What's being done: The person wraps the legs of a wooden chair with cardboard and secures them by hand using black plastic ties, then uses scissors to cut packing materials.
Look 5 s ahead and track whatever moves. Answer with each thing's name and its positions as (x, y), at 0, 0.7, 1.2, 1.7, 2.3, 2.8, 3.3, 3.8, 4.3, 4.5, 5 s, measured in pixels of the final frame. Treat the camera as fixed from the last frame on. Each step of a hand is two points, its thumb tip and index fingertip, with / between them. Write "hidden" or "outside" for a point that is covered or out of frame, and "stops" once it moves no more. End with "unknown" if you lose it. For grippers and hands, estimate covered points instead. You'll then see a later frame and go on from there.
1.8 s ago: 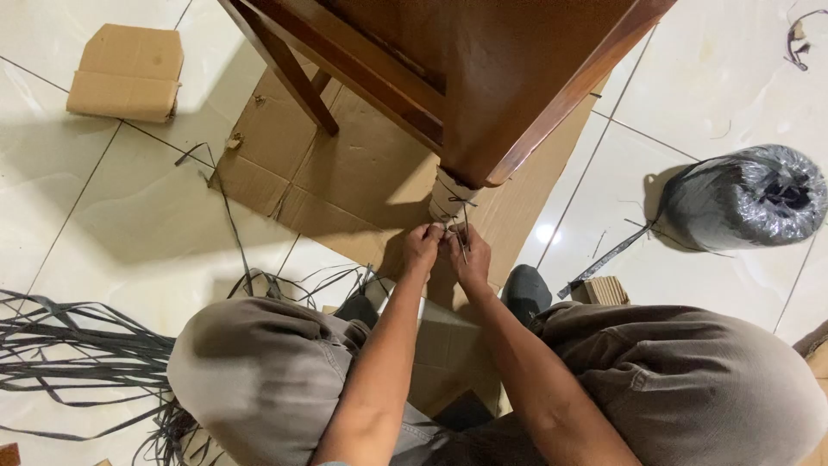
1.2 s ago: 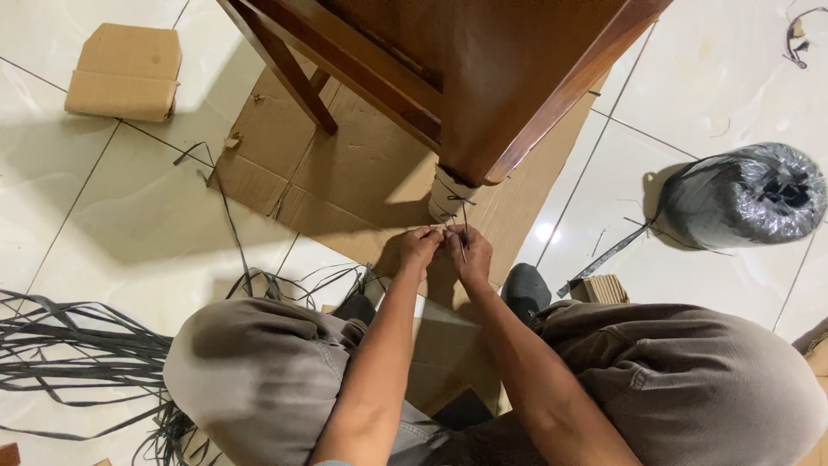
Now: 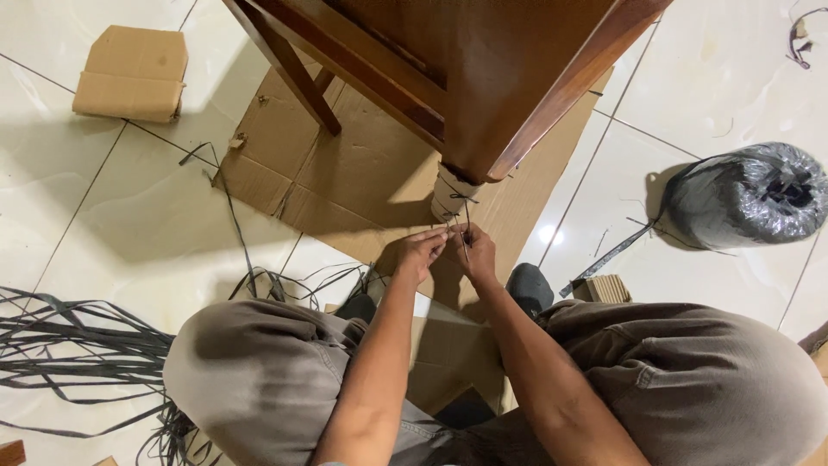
left hand: (446, 237)/(442, 228) (439, 236)/(441, 233) (417, 221)/(439, 226) (441, 226)/(440, 228) (444, 225)/(439, 227) (441, 227)/(442, 230) (444, 228)/(444, 223) (439, 224)/(441, 224) (435, 222)/(437, 227) stops

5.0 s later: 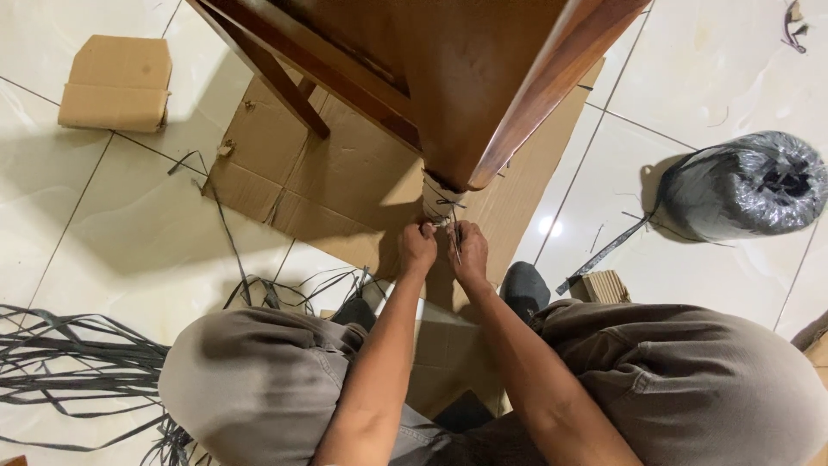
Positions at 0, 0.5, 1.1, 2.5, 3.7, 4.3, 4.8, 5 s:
wooden chair: (433, 70) (433, 70) (433, 70) (424, 5) outside outside outside (450, 3)
black plastic tie: (441, 224) (440, 221) (441, 224) (412, 314) hidden hidden hidden hidden
left hand: (425, 225)/(431, 235) (426, 225)/(429, 234) (414, 218)/(414, 217) outside outside (345, 72)/(323, 85) (401, 112)/(354, 127) (454, 137)/(401, 147)
right hand: (450, 229)/(451, 232) (449, 234)/(451, 234) (474, 235)/(473, 235) (485, 217)/(463, 152) outside outside (510, 96)/(573, 64) (535, 84)/(603, 64)

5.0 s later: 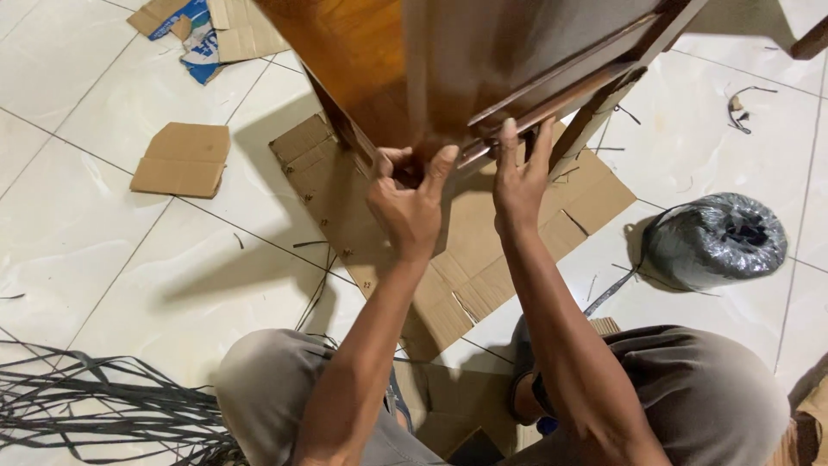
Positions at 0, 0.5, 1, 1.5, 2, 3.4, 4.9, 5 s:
wooden chair: (453, 75) (437, 94) (446, 95) (430, 94) stops
curved cardboard strip: hidden hidden hidden hidden hidden (616, 275) (482, 232) (482, 233)
left hand: (457, 152)/(420, 160) (523, 196)/(474, 194) (496, 217)/(491, 180) (521, 187)/(500, 155) (569, 281)/(575, 276) (596, 304)/(570, 239) (491, 248)/(481, 214) (495, 247)/(483, 212)
right hand: (508, 123)/(553, 116) (547, 149)/(565, 130) (468, 229)/(526, 191) (486, 234)/(522, 190) (529, 305)/(535, 287) (639, 274)/(633, 293) (493, 237)/(508, 215) (491, 236)/(508, 214)

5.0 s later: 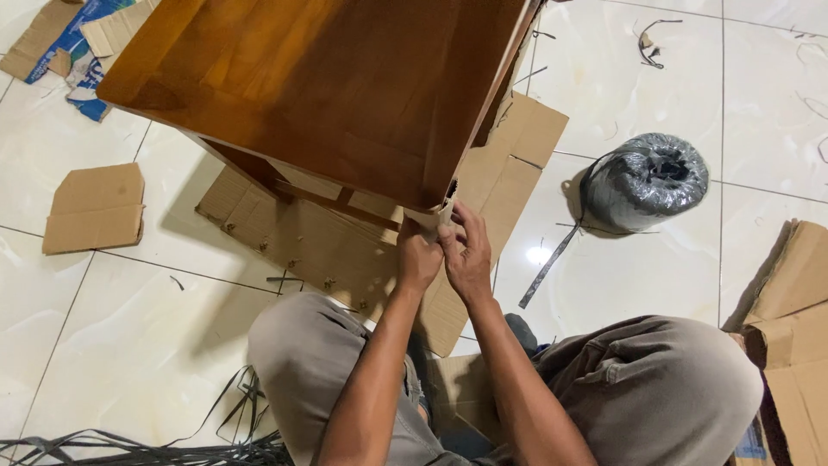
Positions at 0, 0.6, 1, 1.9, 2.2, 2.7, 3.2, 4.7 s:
curved cardboard strip: (431, 224) (433, 222) (431, 219) (432, 221) (431, 222) (430, 221) (425, 223) (447, 247)
left hand: (448, 234)/(430, 201) (445, 233)/(442, 218) (449, 235)/(440, 213) (453, 224)/(432, 204) (458, 227)/(436, 205) (453, 227)/(420, 209) (457, 232)/(410, 213) (378, 343)/(372, 334)
right hand: (439, 226)/(452, 200) (438, 228)/(451, 203) (431, 231)/(454, 195) (442, 228)/(447, 202) (433, 236)/(450, 204) (437, 237)/(453, 205) (428, 258)/(454, 216) (408, 314)/(413, 313)

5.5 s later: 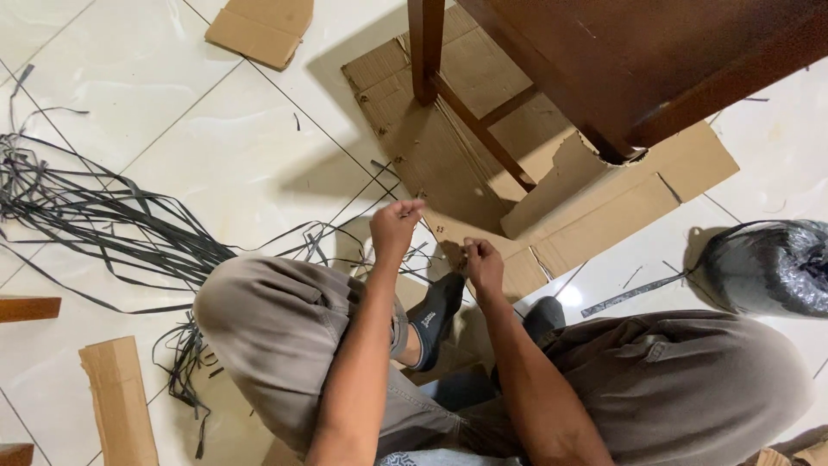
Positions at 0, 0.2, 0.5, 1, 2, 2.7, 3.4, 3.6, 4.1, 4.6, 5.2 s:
curved cardboard strip: (559, 188) (559, 188) (559, 188) (559, 188) (558, 161) (577, 146) (573, 150) stops
black plastic tie: (433, 229) (434, 208) (441, 199) (521, 235) (553, 236) hidden hidden hidden hidden hidden (559, 164)
left hand: (419, 216)/(421, 206) (436, 194)/(428, 181) (440, 180)/(428, 172) (523, 192)/(487, 161) (551, 189)/(581, 175) (569, 166)/(569, 155) (559, 124)/(560, 138) (546, 129)/(550, 135) (543, 125)/(537, 132) (538, 145)/(537, 144) (545, 161)/(549, 161)
right hand: (467, 241)/(464, 247) (456, 221)/(447, 218) (459, 214)/(451, 217) (528, 243)/(529, 253) (613, 187)/(602, 175) (548, 157)/(582, 146) (549, 148)/(586, 140) (547, 145)/(586, 140) (549, 146)/(584, 140) (549, 149)/(582, 141) (564, 172)/(601, 151)

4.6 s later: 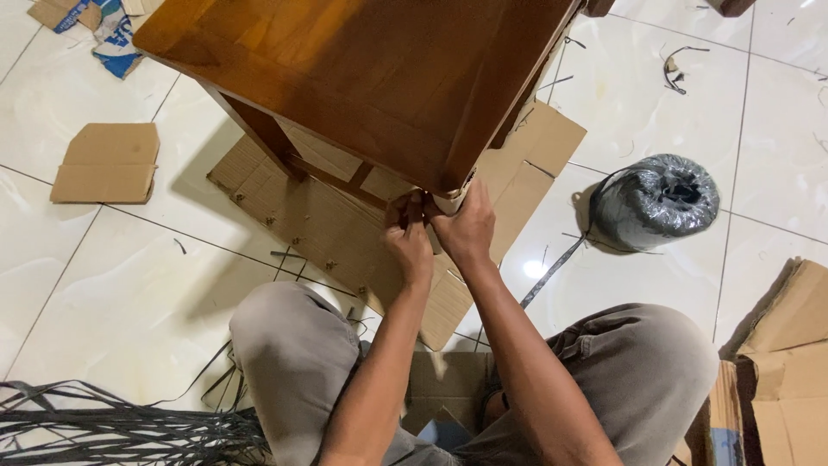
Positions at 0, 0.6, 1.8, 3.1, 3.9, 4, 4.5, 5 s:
black plastic tie: hidden (443, 217) (439, 238) (443, 228) (446, 241) (446, 241) (448, 232) (446, 225)
left hand: (418, 204)/(418, 202) (431, 216)/(434, 213) (439, 234)/(437, 232) (437, 230)/(443, 229) stops
right hand: (429, 206)/(454, 190) (450, 225)/(472, 195) (438, 261)/(434, 268) (451, 229)/(452, 234) (449, 252)/(448, 257) (451, 256)/(450, 259) (447, 242)/(454, 242) (450, 235)/(449, 234)

